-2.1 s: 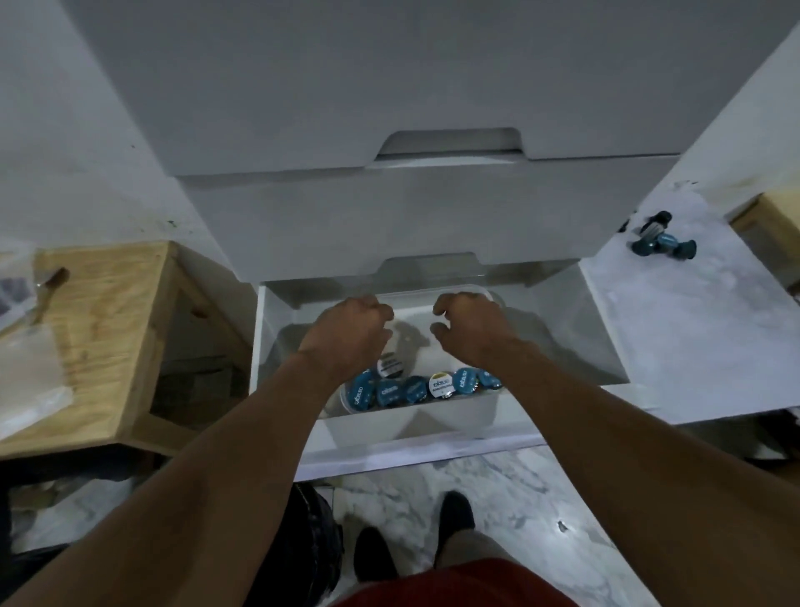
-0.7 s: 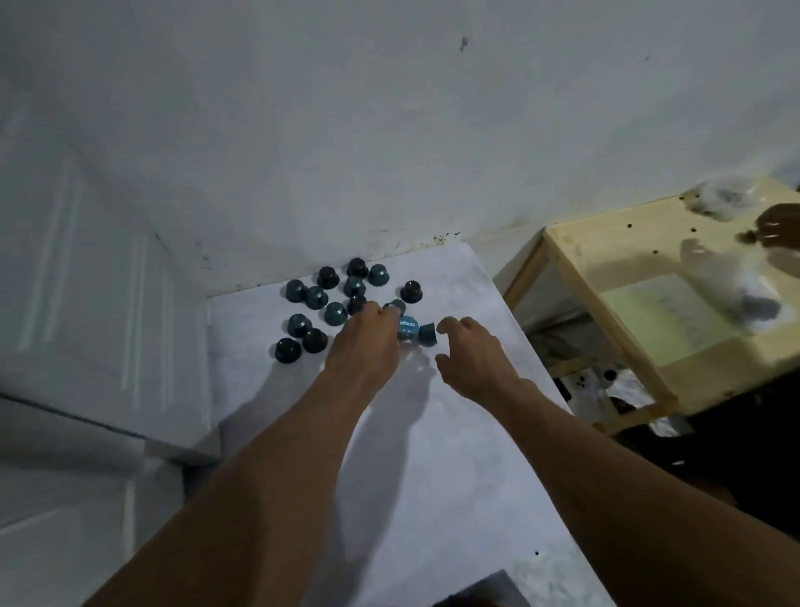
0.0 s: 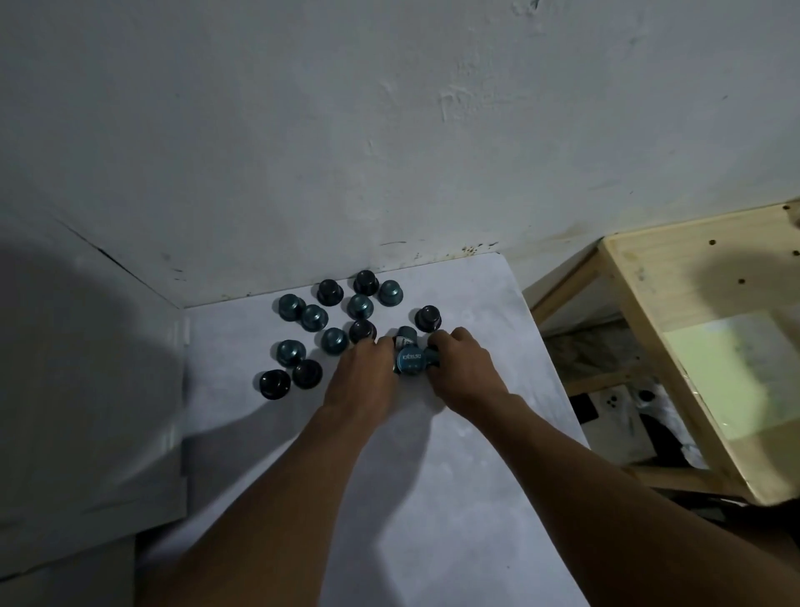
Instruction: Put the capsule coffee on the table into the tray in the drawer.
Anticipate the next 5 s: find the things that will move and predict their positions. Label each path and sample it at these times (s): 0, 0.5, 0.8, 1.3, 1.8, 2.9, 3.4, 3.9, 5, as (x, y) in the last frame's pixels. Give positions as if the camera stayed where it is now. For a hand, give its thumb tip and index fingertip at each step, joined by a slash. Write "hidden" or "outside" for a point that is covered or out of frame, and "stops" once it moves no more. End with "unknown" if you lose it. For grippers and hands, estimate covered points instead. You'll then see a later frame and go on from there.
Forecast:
teal capsule with white lid: hidden (376, 402) (378, 439) outside outside outside outside outside outside
teal capsule with white lid: (431, 358) (442, 400) (446, 417) (429, 585) outside outside outside outside outside
left hand: (386, 364)/(389, 354) (372, 413)/(380, 385) (398, 450)/(375, 428) outside outside outside outside outside outside
right hand: (434, 360)/(432, 350) (436, 405)/(438, 377) (438, 437)/(436, 403) outside/(406, 561) outside outside outside outside outside

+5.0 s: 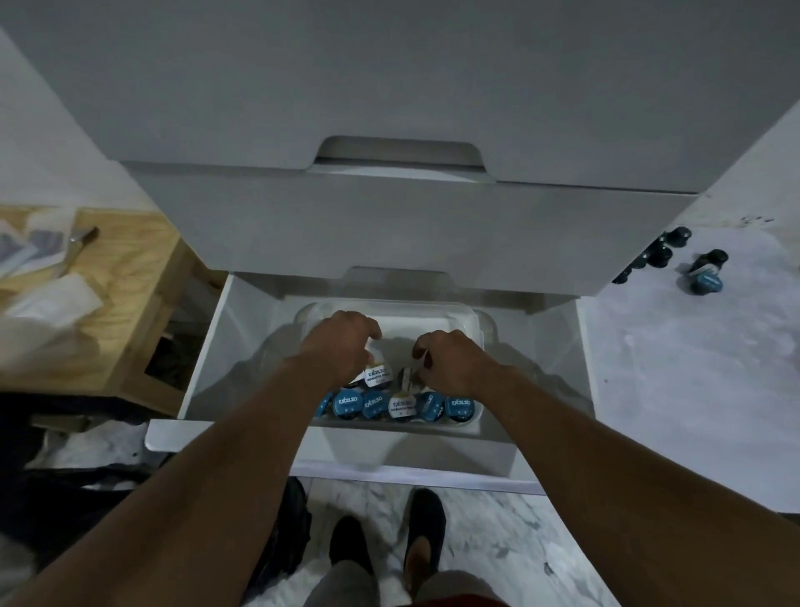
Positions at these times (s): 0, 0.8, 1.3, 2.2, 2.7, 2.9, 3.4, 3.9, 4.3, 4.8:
dark capsule with blue lid: (706, 283) (706, 283) (706, 283) (706, 283) (699, 283) (710, 286) (749, 299) (661, 340) (499, 367) (439, 334)
dark capsule with blue lid: (619, 271) (619, 271) (619, 271) hidden hidden (656, 278) (722, 300) (607, 351) (450, 373) (406, 336)
left hand: (372, 354)/(378, 328) (644, 395)/(647, 349) (724, 351)/(723, 300) (636, 301)/(640, 275) (632, 290)/(633, 280) (659, 283)/(651, 268) (731, 303)/(721, 295) (619, 365)/(609, 323) (461, 383)/(445, 337) (412, 349)/(406, 310)
right hand: (420, 374)/(415, 352) (704, 417)/(726, 375) outside (711, 279)/(709, 274) (713, 280)/(706, 271) (720, 286)/(718, 266) (759, 314)/(758, 282) (671, 361)/(660, 327) (501, 387)/(487, 347) (441, 349)/(434, 315)

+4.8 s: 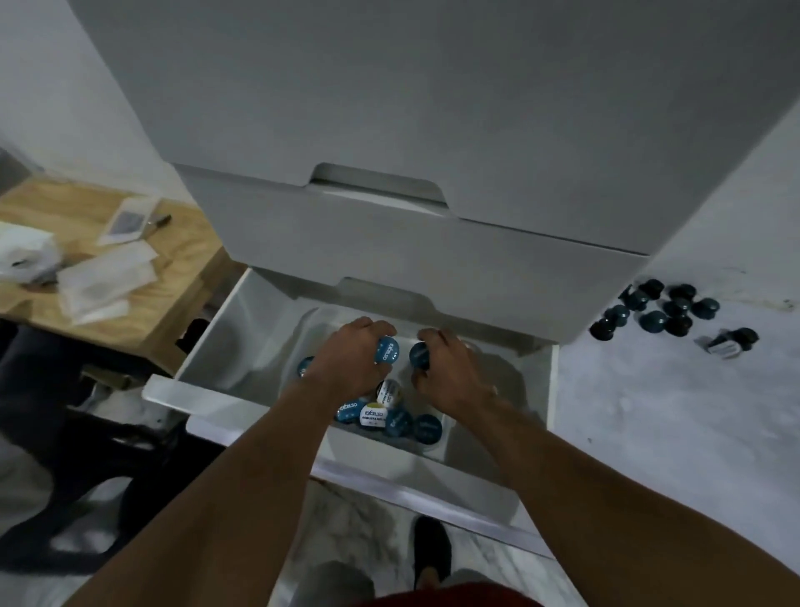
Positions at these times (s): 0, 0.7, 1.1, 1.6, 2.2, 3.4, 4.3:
dark capsule with blue lid: (420, 355) (434, 384) (435, 381) (433, 391) (433, 402) stops
dark capsule with blue lid: (386, 350) (413, 373) (414, 371) (409, 390) (409, 397) stops
left hand: (389, 363)/(391, 327) (402, 382)/(413, 373) (407, 377)/(419, 365) (402, 376)/(419, 381) (406, 373)/(419, 371) (645, 452)/(635, 404) (639, 343)/(631, 326)
right hand: (418, 369)/(419, 337) (436, 390)/(437, 373) (440, 384)/(436, 375) (439, 381)/(434, 369) (440, 385)/(434, 374) (692, 451)/(706, 427) (701, 344)/(693, 320)

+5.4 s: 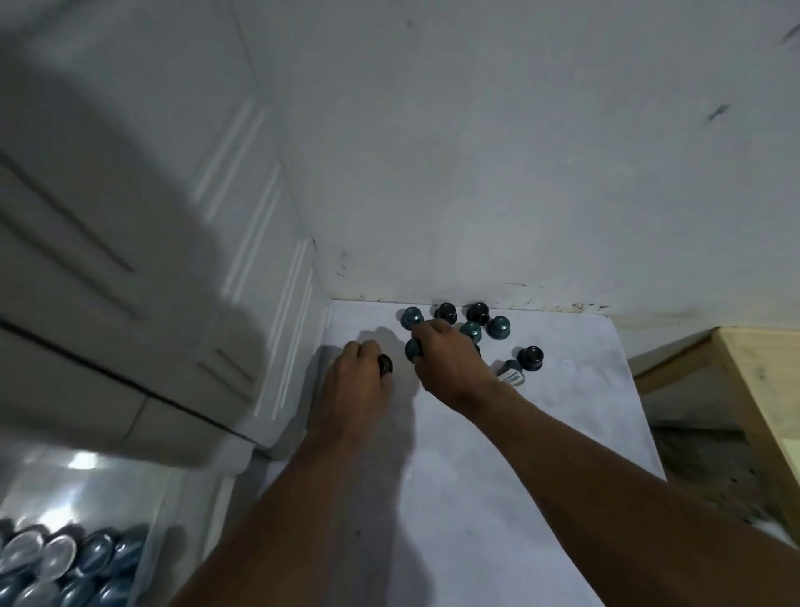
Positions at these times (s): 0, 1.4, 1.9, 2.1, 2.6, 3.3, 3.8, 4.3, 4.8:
dark capsule with blue lid: (384, 364) outside outside outside outside outside outside outside outside
teal capsule with blue lid: (414, 349) outside outside (4, 495) outside (28, 490) (20, 493) (9, 502) (7, 505)
left hand: (385, 365)/(379, 353) outside outside outside outside outside outside outside outside
right hand: (429, 352)/(418, 336) outside outside outside/(1, 477) outside (9, 514)/(28, 475) (3, 504)/(23, 469) outside/(6, 487) outside/(11, 467)

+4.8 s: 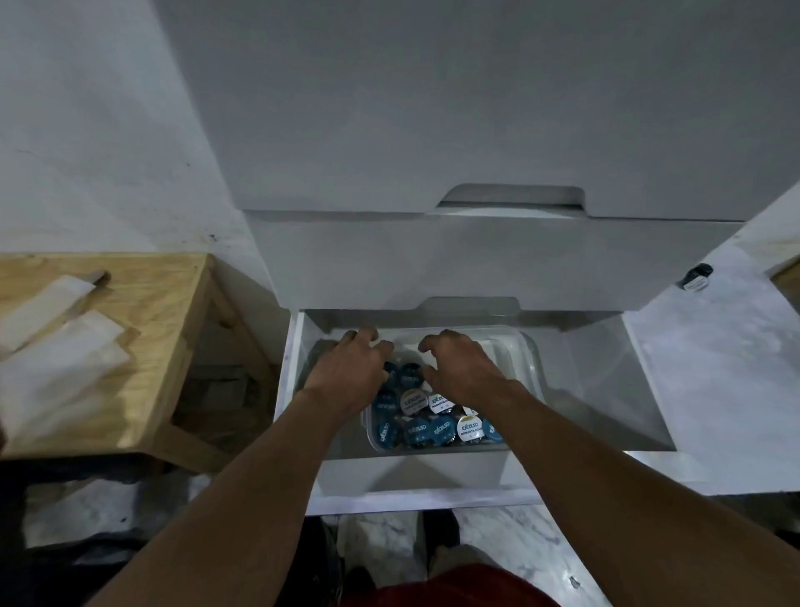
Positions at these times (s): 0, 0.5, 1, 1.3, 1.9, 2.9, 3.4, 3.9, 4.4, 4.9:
teal capsule with white lid: (641, 273) (641, 273) (641, 273) (641, 273) (641, 273) (656, 265) (741, 285) (781, 380) (573, 419) (440, 384)
dark capsule with blue lid: (659, 272) (659, 272) (659, 272) (659, 272) (659, 272) (677, 265) (786, 283) outside (614, 397) (494, 367)
left hand: (387, 367)/(390, 339) (555, 370)/(549, 345) outside outside (690, 266)/(682, 259) (663, 262)/(659, 249) (746, 290)/(740, 274) (789, 393)/(779, 355) (589, 429)/(569, 382) (447, 391)/(438, 349)
right hand: (423, 366)/(420, 342) (601, 364)/(605, 343) outside outside (722, 276)/(714, 264) (688, 260)/(671, 245) (797, 291)/(782, 268) outside (615, 416)/(600, 373) (497, 382)/(485, 346)

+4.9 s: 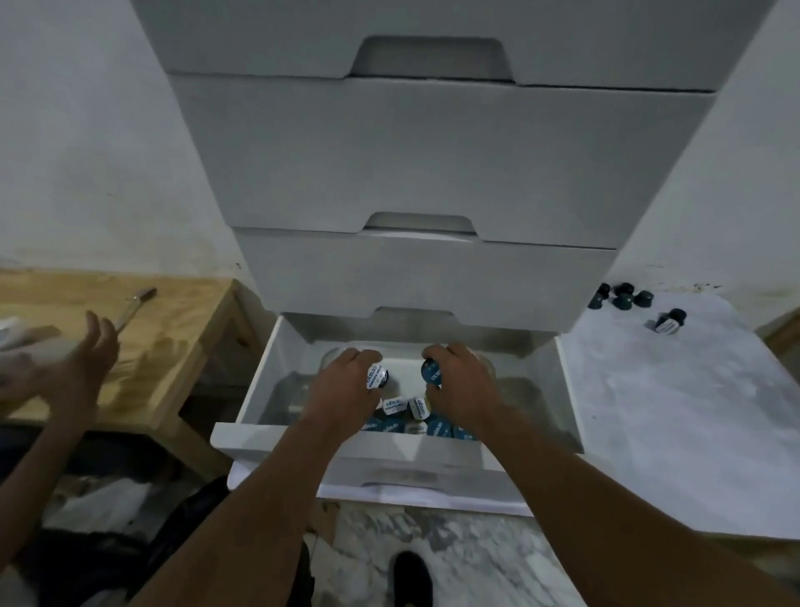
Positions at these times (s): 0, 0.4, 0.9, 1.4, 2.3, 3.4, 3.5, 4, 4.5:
teal capsule with white lid: (376, 377) (395, 367) (399, 376) (398, 378) (395, 383) (395, 383) (395, 383) hidden hidden
dark capsule with blue lid: (431, 372) (424, 369) (424, 378) (421, 380) (419, 387) (419, 387) (419, 387) hidden hidden
left hand: (381, 383)/(380, 349) (400, 373)/(401, 349) (396, 381)/(401, 361) (388, 377)/(402, 364) (388, 354)/(392, 341) (763, 371)/(745, 362) (786, 366)/(767, 357) (730, 312)/(719, 304) (684, 320)/(669, 303)
right hand: (430, 383)/(425, 353) (426, 379)/(422, 357) (429, 378)/(422, 369) (425, 379)/(419, 370) (441, 363)/(439, 350) (799, 405)/(796, 400) outside (761, 337)/(753, 332) (696, 320)/(681, 307)

